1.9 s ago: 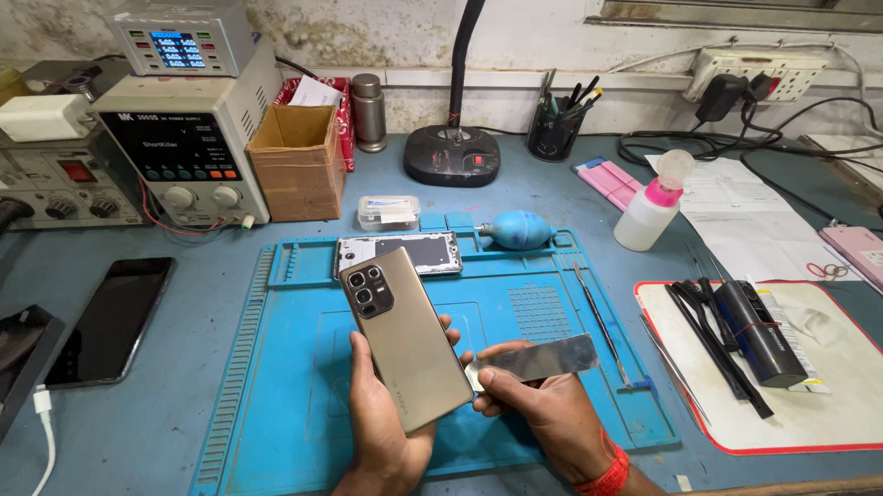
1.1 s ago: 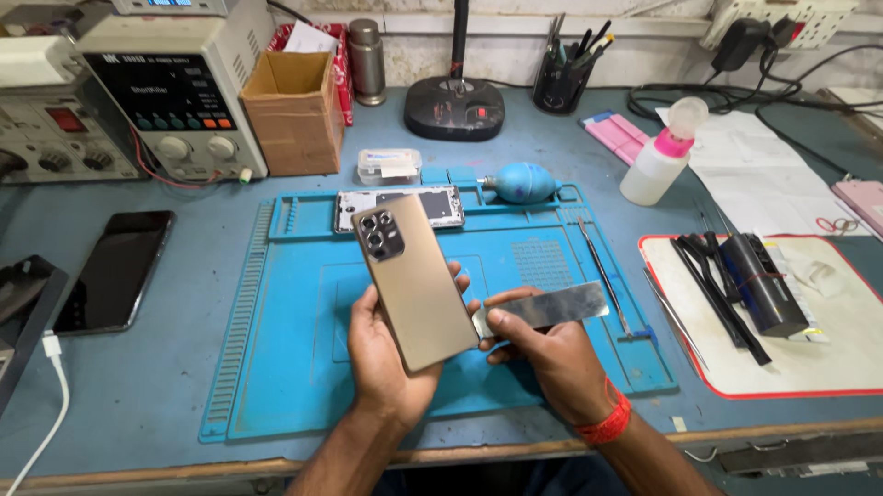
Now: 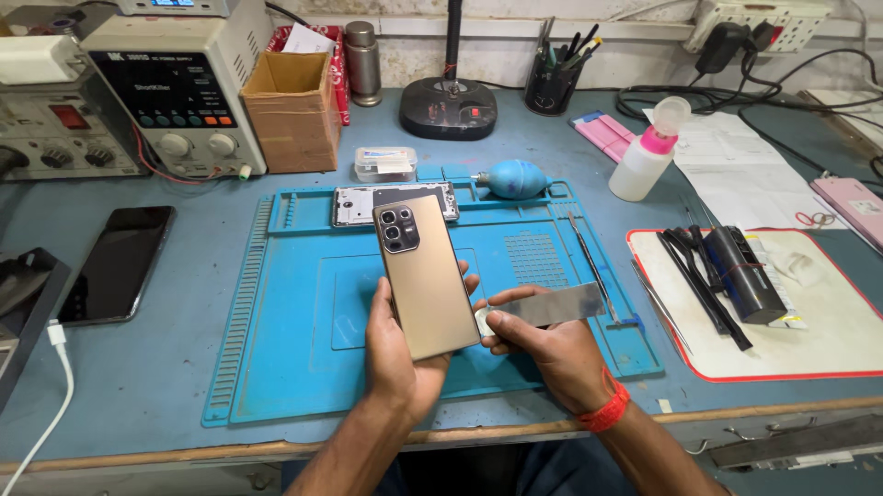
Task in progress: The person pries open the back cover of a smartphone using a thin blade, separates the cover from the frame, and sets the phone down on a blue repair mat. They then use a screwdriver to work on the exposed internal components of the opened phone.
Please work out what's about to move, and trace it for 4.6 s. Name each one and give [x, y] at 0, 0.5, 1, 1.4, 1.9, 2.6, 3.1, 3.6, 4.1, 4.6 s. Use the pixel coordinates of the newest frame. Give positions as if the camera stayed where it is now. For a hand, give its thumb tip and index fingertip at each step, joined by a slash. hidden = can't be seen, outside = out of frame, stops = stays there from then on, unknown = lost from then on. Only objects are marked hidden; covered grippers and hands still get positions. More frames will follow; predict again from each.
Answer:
gold smartphone: [426, 278] [427, 278] [423, 278] [417, 278] [430, 288] [433, 283] [421, 283] [422, 284] [400, 268] [415, 274]
thin metal pry blade: [541, 309] [541, 314] [542, 315] [538, 318] [557, 323] [553, 328] [542, 324] [544, 329] [542, 332] [551, 324]
left hand: [382, 278]/[440, 252] [381, 279]/[439, 254] [378, 280]/[435, 252] [374, 283]/[430, 253] [386, 286]/[437, 255] [391, 280]/[446, 254] [383, 282]/[436, 254] [373, 283]/[442, 261] [356, 275]/[413, 241] [377, 275]/[431, 246]

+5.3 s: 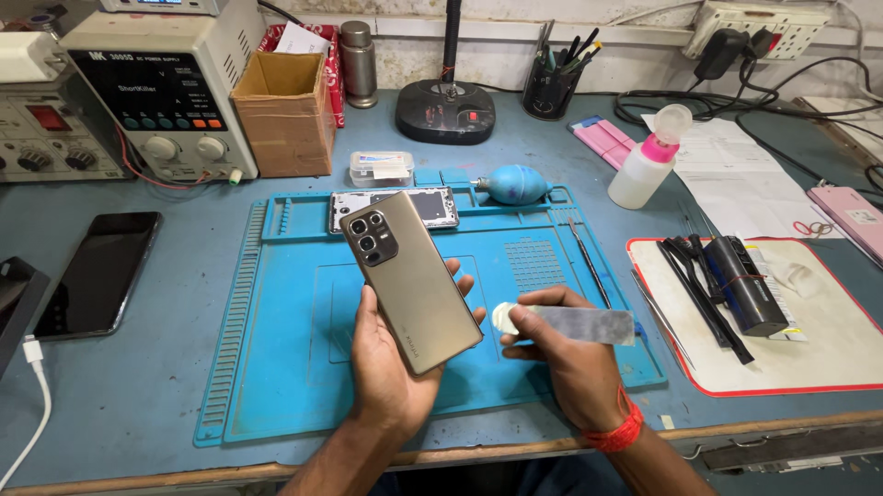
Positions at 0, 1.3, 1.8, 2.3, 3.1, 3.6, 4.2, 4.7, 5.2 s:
gold smartphone: [411, 282] [409, 278] [434, 263] [421, 305] [410, 318] [409, 319] [401, 306] [428, 282] [431, 279]
thin metal pry blade: [564, 324] [532, 338] [562, 300] [544, 302] [533, 301] [530, 304] [520, 319] [573, 269] [568, 247]
left hand: [363, 285]/[424, 252] [368, 293]/[413, 245] [334, 281]/[332, 250] [464, 356]/[491, 277] [461, 368]/[475, 280] [457, 363]/[468, 284] [459, 330]/[448, 254] [472, 292]/[464, 211] [483, 264]/[445, 208]
right hand: [521, 311]/[521, 301] [485, 331]/[491, 319] [509, 299]/[515, 272] [493, 320]/[495, 285] [493, 321]/[494, 311] [493, 323]/[494, 316] [480, 330]/[482, 324] [522, 263]/[524, 243] [510, 232]/[514, 217]

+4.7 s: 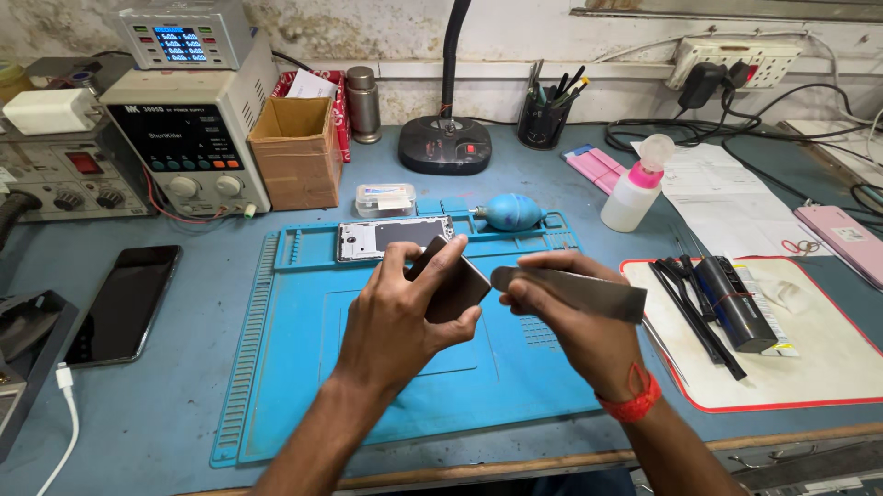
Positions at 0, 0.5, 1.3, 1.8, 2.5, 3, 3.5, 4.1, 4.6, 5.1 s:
gold smartphone: [430, 306] [433, 302] [441, 305] [440, 305] [441, 311] [444, 315] [444, 316] [424, 313] [418, 340] [439, 338]
thin metal pry blade: [568, 291] [558, 270] [563, 272] [562, 279] [552, 294] [556, 310] [539, 334] [562, 296] [480, 321] [488, 340]
left hand: [473, 315]/[463, 237] [482, 287]/[445, 236] [489, 290]/[462, 246] [484, 289]/[455, 251] [478, 287]/[452, 255] [479, 264]/[451, 259] [471, 268]/[451, 260] [438, 277]/[429, 259] [381, 308]/[430, 262] [434, 311]/[438, 261]
right hand: [520, 286]/[521, 266] [506, 257]/[509, 243] [509, 257]/[510, 243] [508, 262]/[510, 244] [496, 286]/[494, 269] [493, 296]/[487, 281] [476, 324]/[477, 310] [520, 293]/[502, 307] [473, 326]/[490, 326] [453, 316]/[440, 279]

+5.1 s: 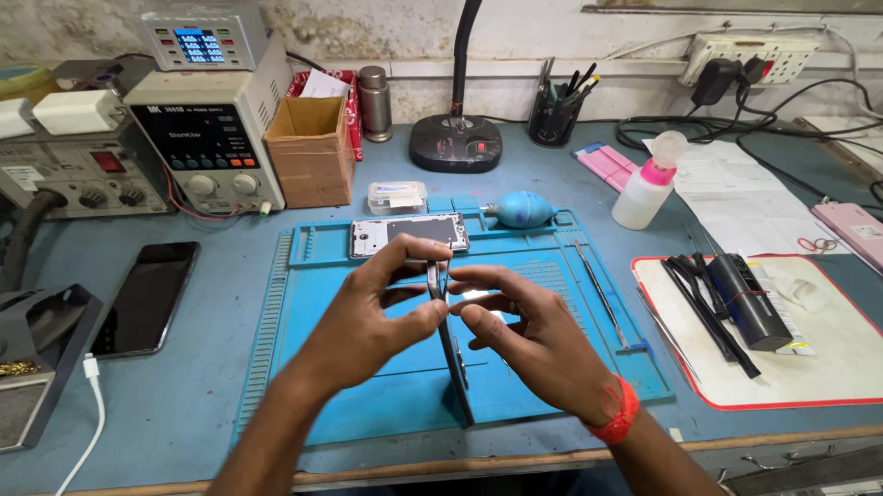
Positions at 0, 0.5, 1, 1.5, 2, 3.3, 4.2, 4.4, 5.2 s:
gold smartphone: [450, 333] [455, 306] [453, 309] [449, 308] [448, 307] [438, 303] [432, 305] [425, 305] [421, 303]
left hand: [446, 307]/[449, 258] [486, 315]/[465, 247] [470, 310]/[455, 248] [463, 312]/[447, 255] [462, 309]/[446, 251] [423, 307]/[424, 257] [428, 311]/[410, 266] [433, 311]/[406, 258] [425, 319]/[397, 245]
right hand: [464, 312]/[451, 276] [483, 289]/[474, 265] [480, 290]/[468, 287] [475, 284]/[469, 286] [476, 277]/[472, 285] [477, 265]/[472, 284] [460, 273]/[458, 290] [453, 276]/[452, 295] [468, 260]/[466, 274]

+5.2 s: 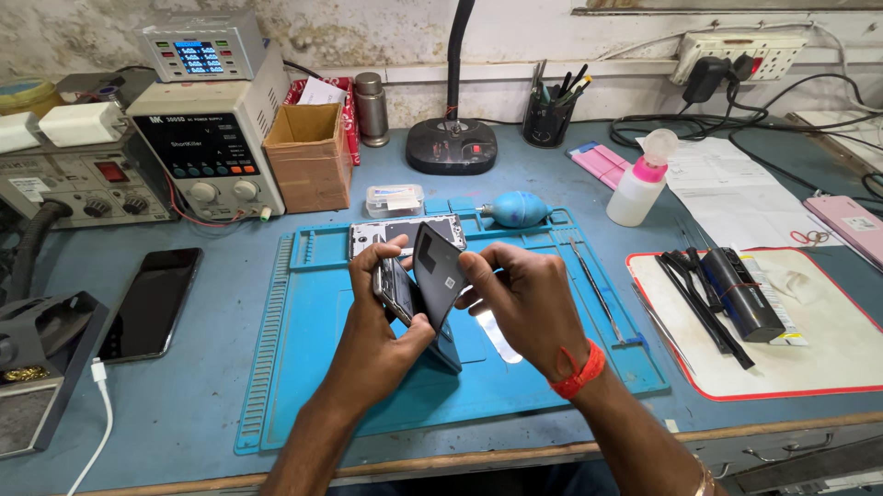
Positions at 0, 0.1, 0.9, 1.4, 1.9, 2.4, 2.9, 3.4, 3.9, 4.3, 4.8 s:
gold smartphone: [419, 303] [419, 303] [419, 301] [420, 300] [414, 299] [417, 299] [411, 289] [412, 289] [412, 289] [411, 288] [426, 281]
left hand: [424, 319]/[395, 246] [426, 321]/[398, 244] [423, 314]/[401, 239] [426, 301]/[398, 237] [446, 325]/[413, 255] [443, 331]/[385, 264] [431, 313]/[398, 258] [433, 309]/[412, 261] [431, 308]/[404, 245] [428, 311]/[392, 243] [471, 334]/[391, 241]
right hand: [465, 260]/[463, 273] [467, 256]/[466, 271] [472, 236]/[474, 259] [462, 243]/[464, 269] [450, 243]/[453, 268] [443, 279]/[445, 291] [448, 325]/[443, 318] [453, 316]/[449, 314] [454, 310]/[453, 312] [454, 305]/[454, 309] [451, 309]/[448, 303]

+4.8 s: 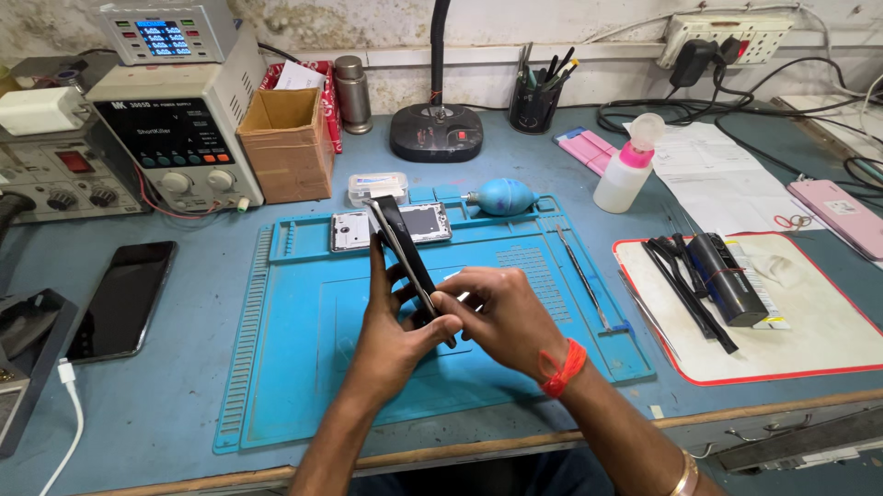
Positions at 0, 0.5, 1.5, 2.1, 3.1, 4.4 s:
gold smartphone: [411, 271] [394, 273] [389, 276] stops
left hand: [458, 325]/[375, 231] [426, 320]/[371, 236] [424, 315]/[356, 240] stops
right hand: [437, 300]/[434, 294] [427, 292]/[424, 295] [443, 326]/[438, 321] [445, 316]/[447, 320] [447, 312]/[447, 318] [450, 307]/[452, 310]

